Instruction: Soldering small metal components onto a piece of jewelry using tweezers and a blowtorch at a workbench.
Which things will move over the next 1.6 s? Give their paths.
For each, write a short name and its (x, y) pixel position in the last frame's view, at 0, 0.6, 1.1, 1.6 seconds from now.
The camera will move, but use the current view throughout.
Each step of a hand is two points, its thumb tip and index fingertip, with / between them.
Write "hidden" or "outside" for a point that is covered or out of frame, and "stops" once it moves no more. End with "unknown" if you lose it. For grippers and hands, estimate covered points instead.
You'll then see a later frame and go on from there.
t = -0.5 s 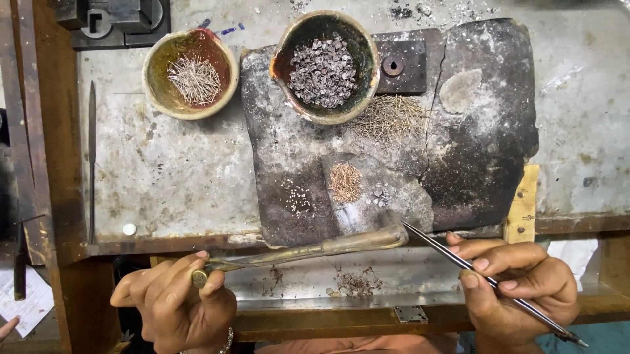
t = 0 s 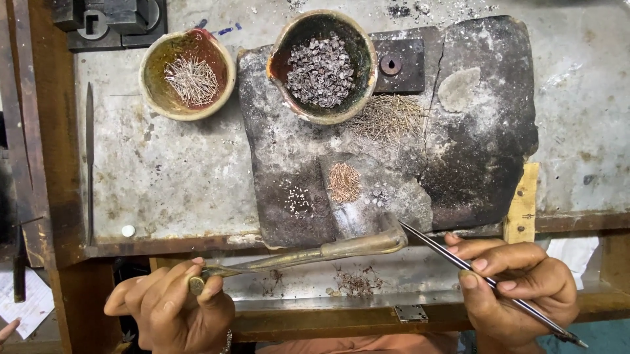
brass blowtorch: (305, 255) (291, 259) (285, 263) (282, 262)
long metal tweezers: (491, 283) (480, 291) (472, 291) (469, 292)
left hand: (208, 277)/(189, 274) (184, 273)/(199, 277) (181, 282)/(170, 276) (177, 284)/(170, 275)
right hand: (467, 277)/(504, 290) (462, 299)/(497, 302) (450, 293)/(486, 295) (446, 294)/(482, 297)

